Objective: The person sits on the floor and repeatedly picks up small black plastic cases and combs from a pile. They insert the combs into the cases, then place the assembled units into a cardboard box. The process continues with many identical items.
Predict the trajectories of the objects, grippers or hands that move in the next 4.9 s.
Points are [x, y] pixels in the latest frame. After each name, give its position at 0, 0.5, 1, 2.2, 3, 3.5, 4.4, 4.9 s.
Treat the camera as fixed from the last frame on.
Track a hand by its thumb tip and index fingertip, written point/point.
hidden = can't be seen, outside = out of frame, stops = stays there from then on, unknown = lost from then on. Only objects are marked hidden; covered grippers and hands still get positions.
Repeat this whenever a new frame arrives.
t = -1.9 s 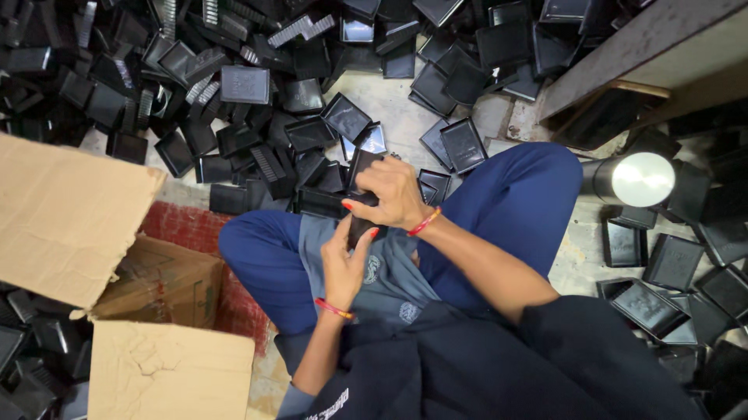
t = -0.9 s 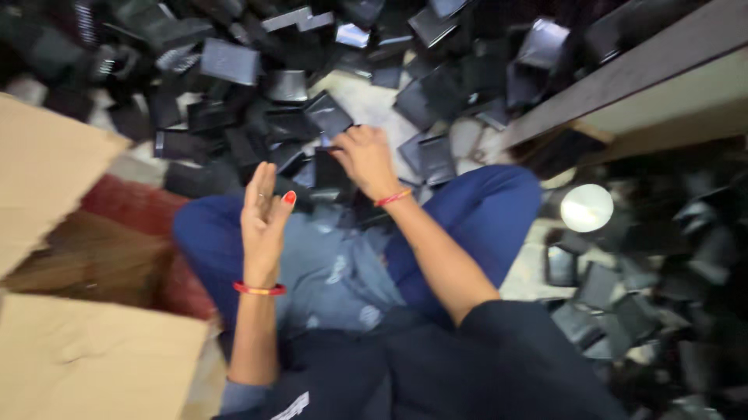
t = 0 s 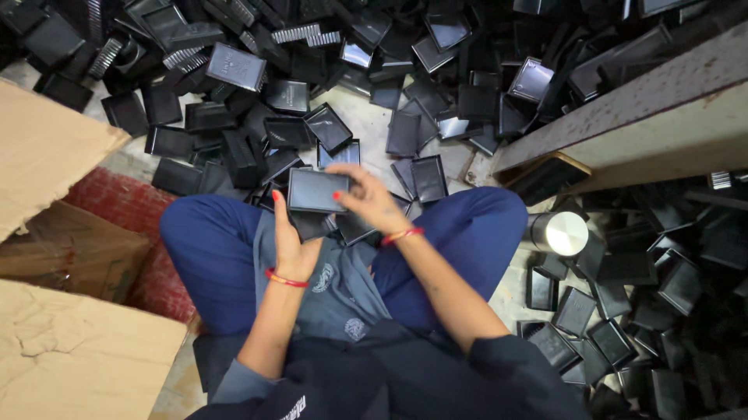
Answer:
black ribbed case half: [309, 223] [292, 219] [302, 211] hidden hidden hidden hidden hidden
black plastic case lid: [318, 190] [322, 200] [313, 209] hidden hidden hidden hidden hidden
black plastic case lid: [403, 132] [403, 132] [403, 132] [408, 120] [368, 120] [318, 171] [313, 186] [318, 188]
black ribbed case half: [327, 127] [327, 127] [327, 127] [327, 127] [330, 152] [308, 173] [306, 184] [309, 187]
left hand: [274, 195]/[306, 186] [279, 198]/[297, 182] [295, 197]/[298, 178] outside [297, 151]/[303, 141] [295, 166]/[306, 155] [294, 177]/[302, 160] [290, 178]/[300, 165]
right hand: [340, 195]/[340, 163] [320, 220]/[321, 169] [313, 221]/[306, 176] [393, 133]/[405, 109] [377, 117]/[375, 102] [308, 190]/[322, 141] [308, 191]/[304, 160] [308, 193]/[301, 163]

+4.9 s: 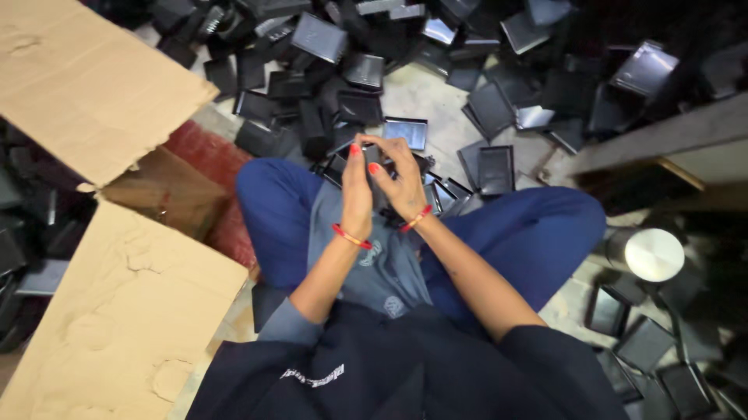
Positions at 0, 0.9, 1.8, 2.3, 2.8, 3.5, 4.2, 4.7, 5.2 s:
black ribbed case half: hidden hidden [500, 76] [497, 83] [454, 117] [398, 158] [406, 155] [387, 188] hidden
glossy black case lid: [406, 134] [406, 134] [406, 134] [406, 134] [408, 119] [390, 157] [399, 153] [377, 183] hidden
black plastic case lid: hidden hidden hidden hidden hidden [488, 113] [488, 113] [488, 113] [469, 103]
left hand: [353, 152]/[365, 141] [375, 159]/[362, 136] [10, 184]/[13, 187] [380, 149]/[377, 117] [397, 140]/[394, 95] [383, 137]/[387, 121] [422, 175]/[397, 124] [374, 200]/[370, 175] unknown
right hand: [367, 169]/[365, 138] [383, 157]/[372, 143] [460, 103]/[485, 75] [467, 94]/[495, 76] [479, 94]/[460, 91] [399, 137]/[400, 110] [409, 131]/[406, 118] [386, 146]/[399, 153] [462, 115]/[475, 104]

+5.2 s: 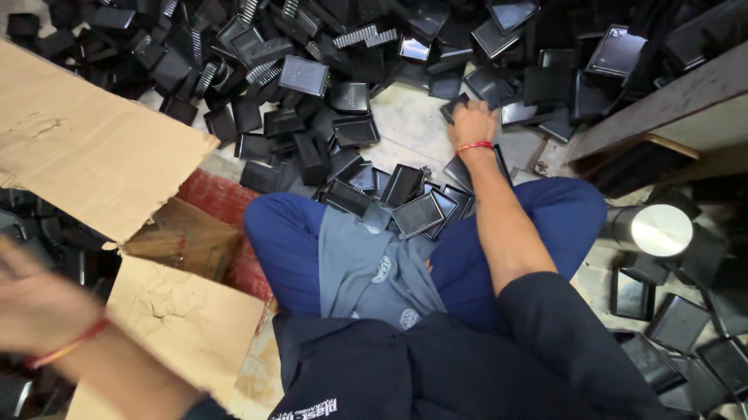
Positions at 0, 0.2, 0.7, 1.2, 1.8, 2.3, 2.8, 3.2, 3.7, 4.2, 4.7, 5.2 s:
black plastic case lid: [457, 110] [445, 95] [454, 120] [424, 146] [399, 168] [391, 199] hidden hidden hidden hidden hidden hidden
black ribbed case half: [355, 131] [355, 131] [358, 126] [369, 160] [391, 167] [383, 199] hidden hidden hidden hidden hidden hidden
black ribbed case half: [402, 186] [402, 186] [402, 186] [402, 186] hidden hidden [399, 187] [399, 178] [361, 186] [347, 192] [363, 211] [345, 190]
black plastic case lid: [445, 84] [445, 84] [445, 84] [445, 84] [445, 84] [445, 84] [445, 84] [445, 84] [445, 84] [443, 101] [379, 177] [376, 195]
right hand: [452, 123]/[463, 110] [450, 103]/[459, 88] [456, 109]/[445, 96] [429, 128]/[417, 111] [387, 161]/[389, 142] [389, 160]/[400, 162] [401, 181]/[403, 161] [409, 163]/[406, 150] [426, 113]/[431, 102] [444, 117]/[443, 108] [399, 158]/[396, 156] [375, 187]/[371, 170]

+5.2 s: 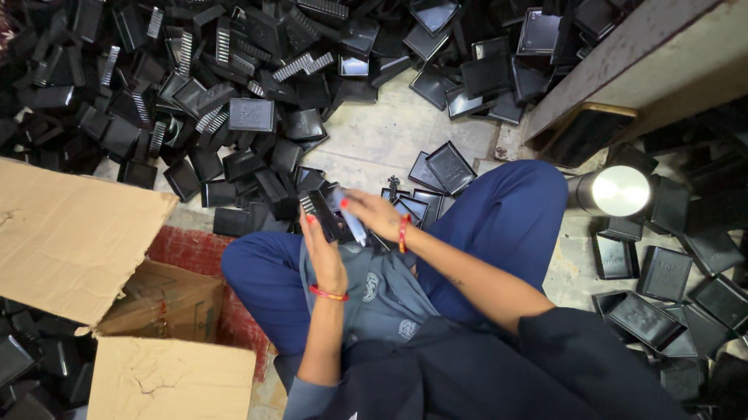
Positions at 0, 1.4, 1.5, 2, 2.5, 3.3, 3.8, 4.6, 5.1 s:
black ribbed case half: [319, 216] [355, 230] [351, 237] hidden hidden hidden hidden hidden hidden
black plastic case lid: [348, 215] [363, 227] [357, 234] hidden hidden hidden hidden hidden hidden
black plastic case lid: [432, 86] [432, 86] [432, 86] [428, 77] [346, 164] [386, 122] [351, 191] [360, 214] [67, 270]
black ribbed case half: hidden hidden hidden hidden hidden [294, 119] [339, 200] [346, 218] [59, 275]
left hand: [315, 218]/[311, 201] [359, 241]/[352, 221] [341, 245]/[337, 228] [54, 303]/[53, 274] [339, 194]/[325, 170] [301, 127]/[296, 113] [326, 193]/[338, 177] [361, 224]/[351, 206] [93, 282]/[90, 280]
right hand: [348, 206]/[341, 190] [347, 196]/[363, 199] [346, 198]/[357, 205] [424, 94]/[428, 89] [357, 187]/[361, 157] [380, 128]/[394, 97] [341, 200]/[337, 170] [340, 192]/[357, 185] [385, 139]/[403, 133]

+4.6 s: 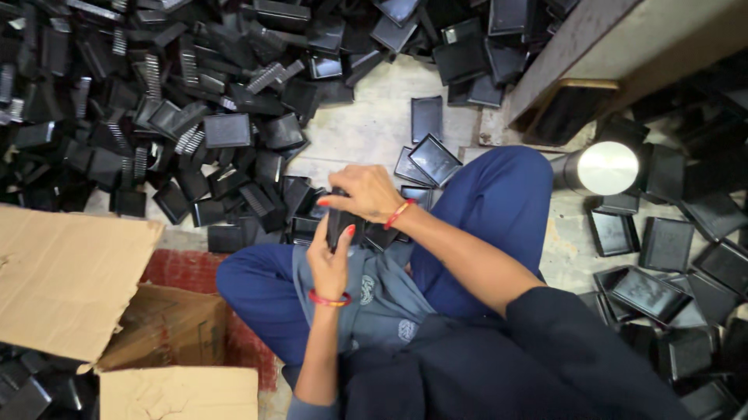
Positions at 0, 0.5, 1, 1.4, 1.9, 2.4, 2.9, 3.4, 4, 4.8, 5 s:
black plastic case lid: [344, 222] [58, 312] hidden hidden hidden hidden hidden hidden hidden hidden hidden
black ribbed case half: [335, 224] [56, 315] hidden hidden hidden hidden hidden hidden hidden hidden hidden
black plastic case lid: [427, 119] [427, 119] [363, 105] [360, 119] [342, 130] [333, 179] [335, 195] [361, 201] [220, 235] hidden hidden
black ribbed case half: hidden hidden hidden hidden [324, 158] [319, 197] [328, 196] [354, 202] [217, 237] hidden hidden
black ribbed case half: hidden hidden hidden hidden hidden [461, 59] [461, 59] [461, 59] [461, 59] [440, 66] [446, 64]
glossy black case lid: [435, 160] [435, 160] [435, 160] [435, 160] [435, 160] [435, 160] [435, 160] [435, 160] [431, 142] [427, 122] [426, 126]
left hand: [351, 229]/[340, 211] [91, 317]/[88, 316] [135, 245]/[138, 199] [325, 120]/[306, 102] [301, 165]/[307, 153] [314, 192]/[325, 182] [317, 193]/[320, 178] [370, 214]/[358, 186] [220, 271]/[214, 256] [427, 173]/[444, 143] [426, 164]/[440, 135]
right hand: [325, 199]/[342, 189] [368, 138]/[386, 129] [373, 108]/[374, 106] [369, 112]/[365, 106] [344, 131]/[347, 114] [333, 193]/[335, 147] [327, 185]/[318, 157] [340, 171]/[353, 169] [340, 158]/[364, 147] [452, 74]/[453, 68] [452, 75]/[451, 36]

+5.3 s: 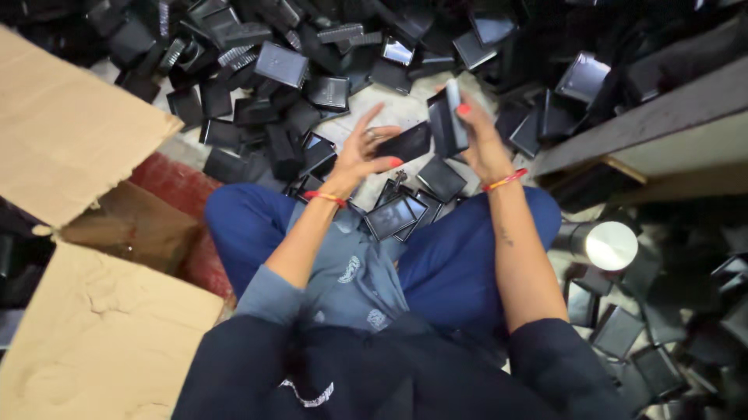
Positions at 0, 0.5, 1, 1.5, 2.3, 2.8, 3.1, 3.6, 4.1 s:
black ribbed case half: [446, 120] [438, 132] [473, 119] [414, 131] [375, 170] [395, 197] [37, 169] hidden hidden
glossy black case lid: [404, 144] [402, 164] [388, 139] [384, 137] [368, 167] [389, 197] [32, 166] hidden hidden
glossy black case lid: [392, 217] [391, 206] [382, 203] [374, 201] [374, 201] [374, 201] [374, 201] [338, 183] [332, 195]
left hand: [396, 163]/[380, 104] [400, 212]/[392, 181] [401, 168]/[373, 144] [383, 154]/[373, 110] [372, 161]/[377, 147] [391, 210]/[385, 190] [59, 212]/[54, 185] [298, 185]/[267, 161] [321, 194]/[320, 178]
right hand: [460, 113]/[448, 93] [449, 130]/[440, 103] [478, 115]/[481, 80] [408, 134]/[413, 106] [377, 166]/[380, 145] [394, 152]/[405, 163] [381, 162]/[389, 165] [354, 178]/[360, 175] [335, 198]/[341, 195]

